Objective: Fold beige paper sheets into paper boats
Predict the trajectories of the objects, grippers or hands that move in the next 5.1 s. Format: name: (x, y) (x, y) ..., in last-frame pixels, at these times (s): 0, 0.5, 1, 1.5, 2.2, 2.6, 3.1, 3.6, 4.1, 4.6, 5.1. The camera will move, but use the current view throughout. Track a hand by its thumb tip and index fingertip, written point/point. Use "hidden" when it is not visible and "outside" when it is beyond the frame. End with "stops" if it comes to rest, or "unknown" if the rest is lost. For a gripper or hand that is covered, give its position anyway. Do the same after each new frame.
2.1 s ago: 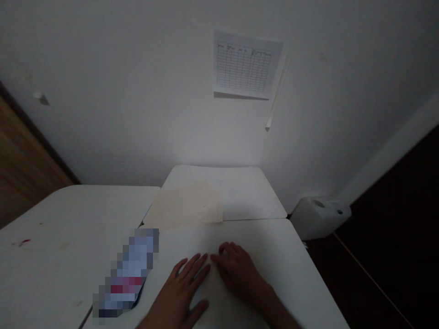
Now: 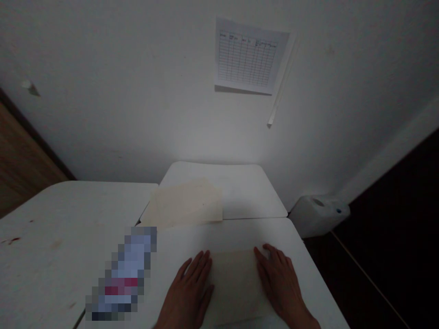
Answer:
folded beige paper sheet: (233, 287) (235, 285) (231, 288) (232, 270) (229, 277) (229, 281) (227, 294) (221, 263) (225, 278) (232, 275) (224, 252)
left hand: (211, 287)/(215, 261) (206, 283)/(209, 258) (204, 285)/(213, 263) (203, 261)/(199, 246) (208, 257)/(207, 261) (201, 269)/(209, 266) (212, 265)/(219, 268) (208, 247)/(207, 255) (215, 257)/(210, 273) (209, 278)/(223, 264) (215, 265)/(210, 278)
right hand: (262, 266)/(254, 250) (259, 266)/(256, 248) (238, 264)/(227, 251) (245, 248)/(243, 251) (246, 259)/(247, 263) (248, 263)/(247, 265) (230, 276)/(225, 272) (230, 245)/(226, 239) (228, 251)/(228, 241) (234, 246)/(237, 234) (250, 238)/(239, 236)

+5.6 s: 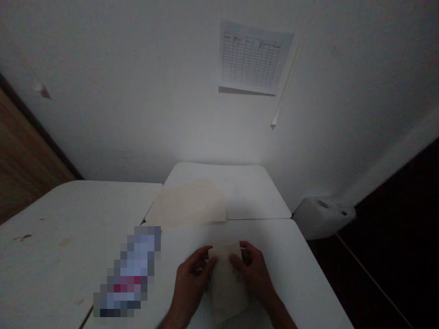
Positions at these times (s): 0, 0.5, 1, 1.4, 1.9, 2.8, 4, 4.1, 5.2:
folded beige paper sheet: (228, 281) (232, 285) (233, 287) (233, 287) (234, 287) (228, 292) (225, 292) (224, 292) (225, 267)
left hand: (216, 257)/(213, 250) (217, 258)/(214, 253) (217, 260)/(216, 255) (218, 260)/(216, 255) (217, 258)/(216, 257) (217, 259)/(218, 263) (213, 257)/(214, 260) (212, 256)/(214, 260) (213, 243)/(215, 246)
right hand: (231, 255)/(232, 249) (232, 254)/(233, 249) (232, 256)/(233, 249) (233, 256)/(234, 250) (232, 256)/(234, 251) (233, 259)/(236, 263) (240, 252)/(242, 261) (239, 252)/(241, 260) (239, 243)/(235, 247)

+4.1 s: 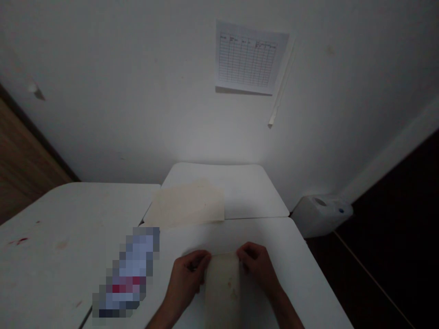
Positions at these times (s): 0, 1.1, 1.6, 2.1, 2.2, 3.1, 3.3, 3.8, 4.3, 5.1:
folded beige paper sheet: (223, 291) (224, 266) (224, 266) (224, 267) (224, 268) (223, 271) (224, 271) (228, 273) (235, 271) (228, 269)
left hand: (211, 256)/(212, 260) (212, 243)/(214, 245) (213, 253)/(215, 244) (213, 253)/(215, 244) (213, 253)/(215, 244) (213, 253)/(215, 243) (213, 259)/(215, 244) (218, 294)/(226, 271) (219, 279)/(230, 282) (215, 280)/(225, 261)
right hand: (238, 251)/(239, 259) (237, 242)/(233, 246) (239, 257)/(234, 243) (241, 267)/(234, 247) (240, 269)/(234, 252) (246, 295)/(237, 266) (246, 298)/(238, 267) (246, 304)/(238, 268) (241, 258)/(236, 257) (235, 263)/(220, 250)

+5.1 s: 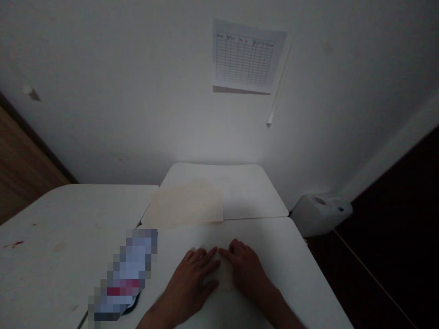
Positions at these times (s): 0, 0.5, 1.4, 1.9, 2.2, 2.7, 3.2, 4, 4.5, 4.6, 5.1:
folded beige paper sheet: (227, 270) (228, 269) (231, 269) (229, 270) (229, 270) (229, 270) (237, 269) (236, 252) (233, 250) (231, 251) (229, 258)
left hand: (213, 282)/(224, 262) (214, 283)/(223, 263) (213, 281)/(223, 264) (211, 293)/(224, 276) (208, 323)/(227, 309) (215, 280)/(223, 265) (220, 292)/(221, 269) (217, 264)/(221, 268) (222, 275)/(226, 274) (222, 276)/(225, 276) (223, 274)/(220, 275)
right hand: (234, 264)/(219, 251) (236, 262)/(222, 249) (243, 256)/(237, 256) (231, 266)/(218, 252) (232, 267)/(218, 252) (232, 263)/(223, 251) (270, 255)/(265, 247) (256, 257)/(256, 242) (237, 259)/(245, 238) (239, 258)/(244, 239) (242, 253)/(242, 242)

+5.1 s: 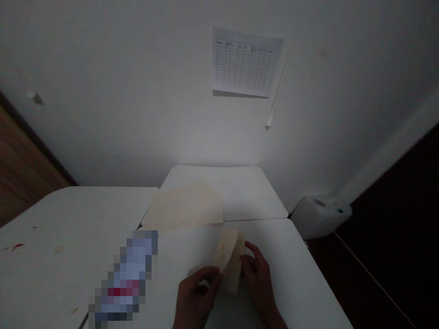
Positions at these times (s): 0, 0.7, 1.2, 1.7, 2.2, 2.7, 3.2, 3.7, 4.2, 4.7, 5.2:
folded beige paper sheet: (229, 260) (232, 255) (233, 261) (230, 268) (228, 272) (230, 274) (229, 268) (230, 266) stops
left hand: (223, 275)/(221, 276) (206, 268)/(211, 256) (203, 285)/(212, 271) (201, 290)/(205, 293) (198, 300)/(210, 299) (197, 302)/(210, 301) (214, 274)/(218, 272) (223, 257)/(225, 261) stops
right hand: (242, 254)/(242, 243) (252, 250)/(258, 235) (257, 252)/(262, 234) (245, 268)/(230, 254) (240, 289)/(231, 258) (242, 301)/(235, 264) (242, 302)/(235, 264) (239, 299)/(236, 261) (238, 300)/(232, 272) (238, 302)/(231, 272) (235, 287)/(231, 276)

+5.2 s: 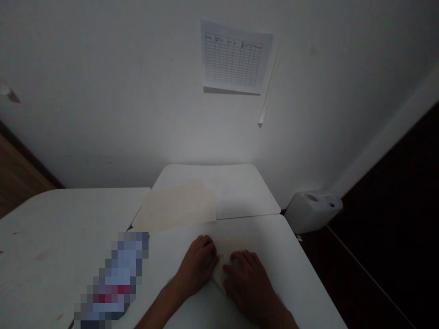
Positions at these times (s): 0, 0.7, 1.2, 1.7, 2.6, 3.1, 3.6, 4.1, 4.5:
left hand: (216, 257)/(216, 259) (216, 258)/(218, 262) (210, 274)/(219, 272) (214, 311)/(228, 302) (212, 277)/(219, 279) (212, 277)/(218, 281) (213, 278)/(219, 280) (211, 280)/(219, 279) (211, 300)/(223, 295)
right hand: (227, 284)/(223, 273) (225, 290)/(222, 262) (227, 294)/(222, 262) (227, 294)/(222, 258) (226, 299)/(222, 259) (226, 298)/(222, 261) (226, 300)/(222, 260) (226, 299)/(222, 259) (221, 297)/(222, 260)

